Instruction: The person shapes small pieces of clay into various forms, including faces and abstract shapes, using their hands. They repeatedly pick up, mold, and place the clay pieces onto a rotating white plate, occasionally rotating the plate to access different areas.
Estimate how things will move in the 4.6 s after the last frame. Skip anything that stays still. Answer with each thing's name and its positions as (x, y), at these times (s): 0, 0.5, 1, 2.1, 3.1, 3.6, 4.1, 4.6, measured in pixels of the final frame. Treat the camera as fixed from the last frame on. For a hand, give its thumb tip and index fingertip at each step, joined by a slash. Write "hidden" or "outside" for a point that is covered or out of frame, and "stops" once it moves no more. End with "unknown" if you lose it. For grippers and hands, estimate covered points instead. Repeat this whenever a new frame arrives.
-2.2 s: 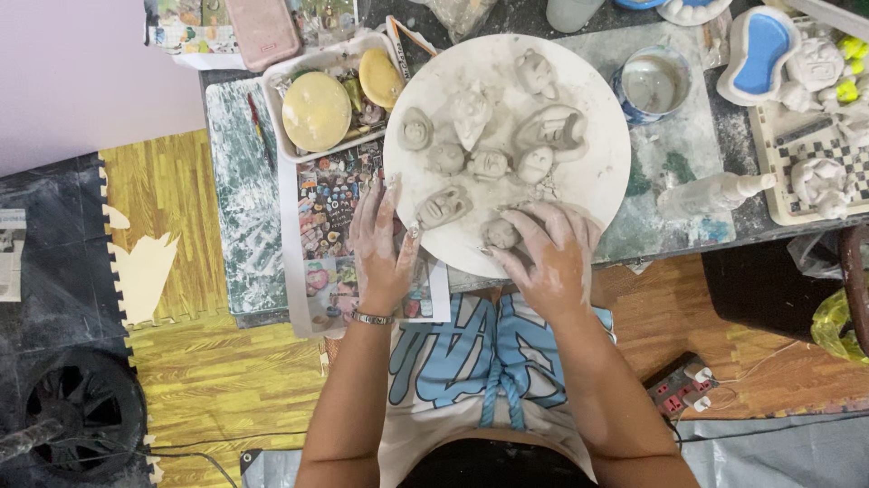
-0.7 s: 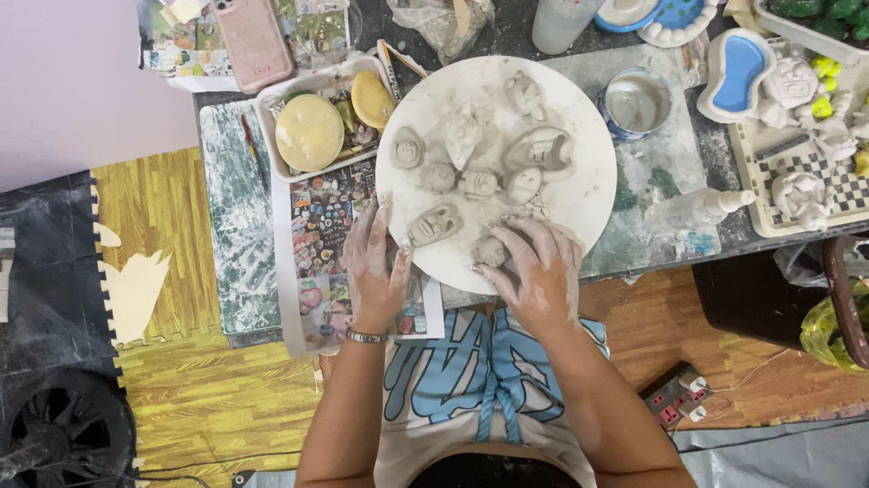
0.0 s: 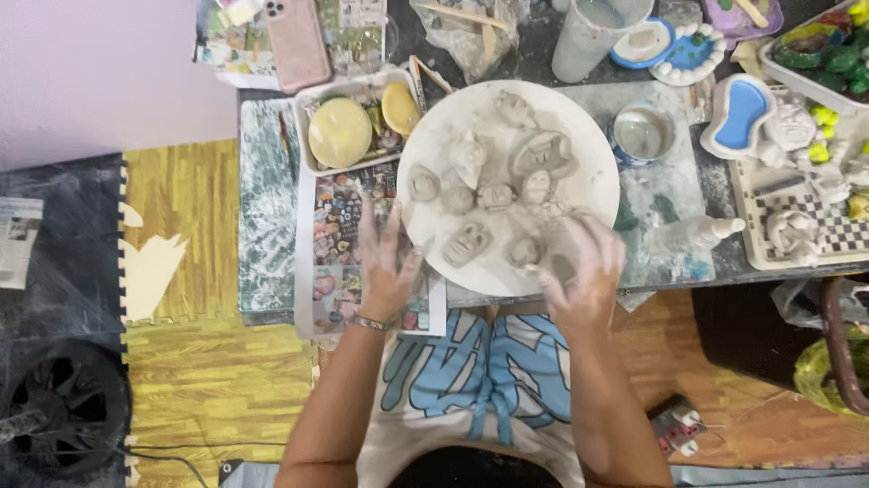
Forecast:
round gray clay ball figure: (524, 251) (524, 251) (527, 239) (534, 235) (533, 230) (533, 230) (533, 230) (542, 231)
right hand: (532, 262)/(567, 220) (519, 263)/(546, 227) (513, 254)/(540, 224) (523, 250)/(544, 216) (550, 248)/(576, 211) (543, 259)/(559, 217) (518, 266)/(562, 214) (522, 261)/(561, 209)

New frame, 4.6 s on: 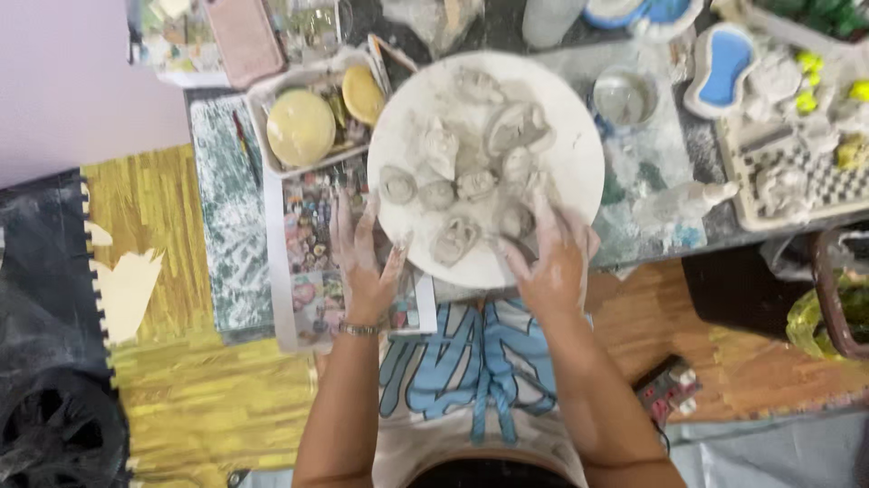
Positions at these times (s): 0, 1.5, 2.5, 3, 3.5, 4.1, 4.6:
round gray clay ball figure: (516, 220) (469, 298) (503, 290) (515, 331) (529, 360) (527, 241) (505, 213)
left hand: (406, 240)/(371, 196) (450, 287)/(472, 281) (466, 277)/(495, 279) (487, 328)/(510, 325) (504, 363)/(534, 356) (465, 336)/(487, 320) (426, 290)/(414, 274)
right hand: (502, 248)/(537, 192) (462, 330)/(463, 264) (477, 322)/(500, 264) (501, 373)/(519, 320) (517, 426)/(534, 368) (509, 281)/(535, 237) (483, 257)/(524, 197)

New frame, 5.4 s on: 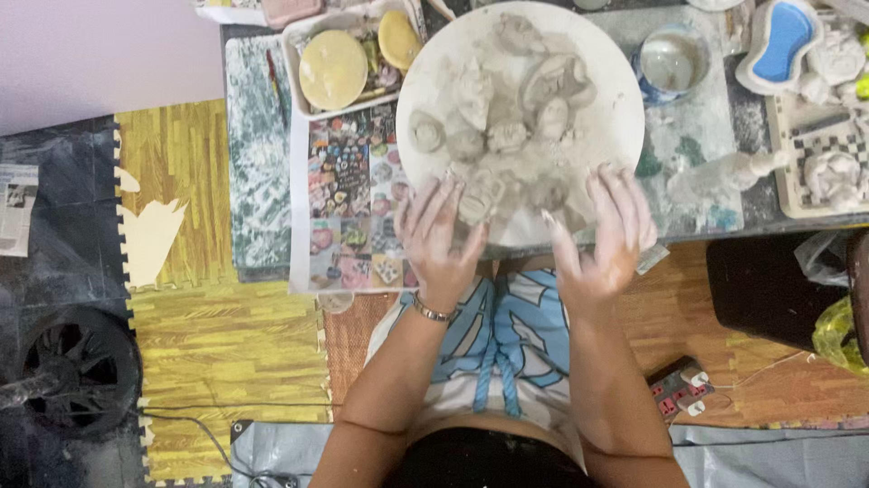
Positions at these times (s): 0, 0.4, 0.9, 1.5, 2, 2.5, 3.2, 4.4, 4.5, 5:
round white turntable plate: (520, 123) (520, 123) (520, 123) (520, 123) (520, 123) (520, 123) (510, 172) (516, 166) (519, 167) (526, 210)
oblong carved clay face: (482, 198) (512, 229) (504, 241) (507, 248) (507, 258) (502, 252) (506, 284) (532, 256) (531, 256) (526, 282)
left hand: (486, 221)/(462, 185) (508, 255)/(492, 211) (498, 272)/(487, 223) (494, 273)/(496, 228) (486, 278)/(495, 223) (487, 269)/(491, 216) (466, 312)/(447, 277) (428, 251)/(405, 222) (429, 252)/(404, 220) (424, 263)/(379, 225)
right hand: (554, 218)/(593, 178) (536, 257)/(563, 181) (520, 268)/(527, 209) (515, 280)/(522, 213) (511, 288)/(518, 232) (490, 286)/(510, 225) (517, 305)/(504, 257) (532, 283)/(539, 234) (528, 292)/(538, 242) (614, 331)/(648, 299)

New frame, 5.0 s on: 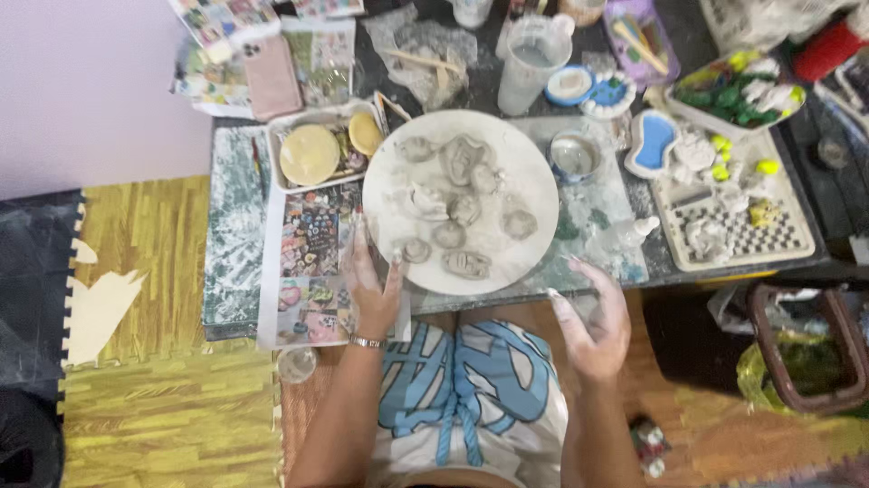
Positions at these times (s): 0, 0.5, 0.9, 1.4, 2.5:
left hand: (396, 259)/(358, 225) (376, 332)/(369, 323) (335, 393)/(331, 379) outside/(396, 455) (322, 476)/(251, 461)
right hand: (552, 298)/(575, 267) (606, 326)/(608, 320) (601, 389)/(607, 378) outside (609, 472)/(631, 431)

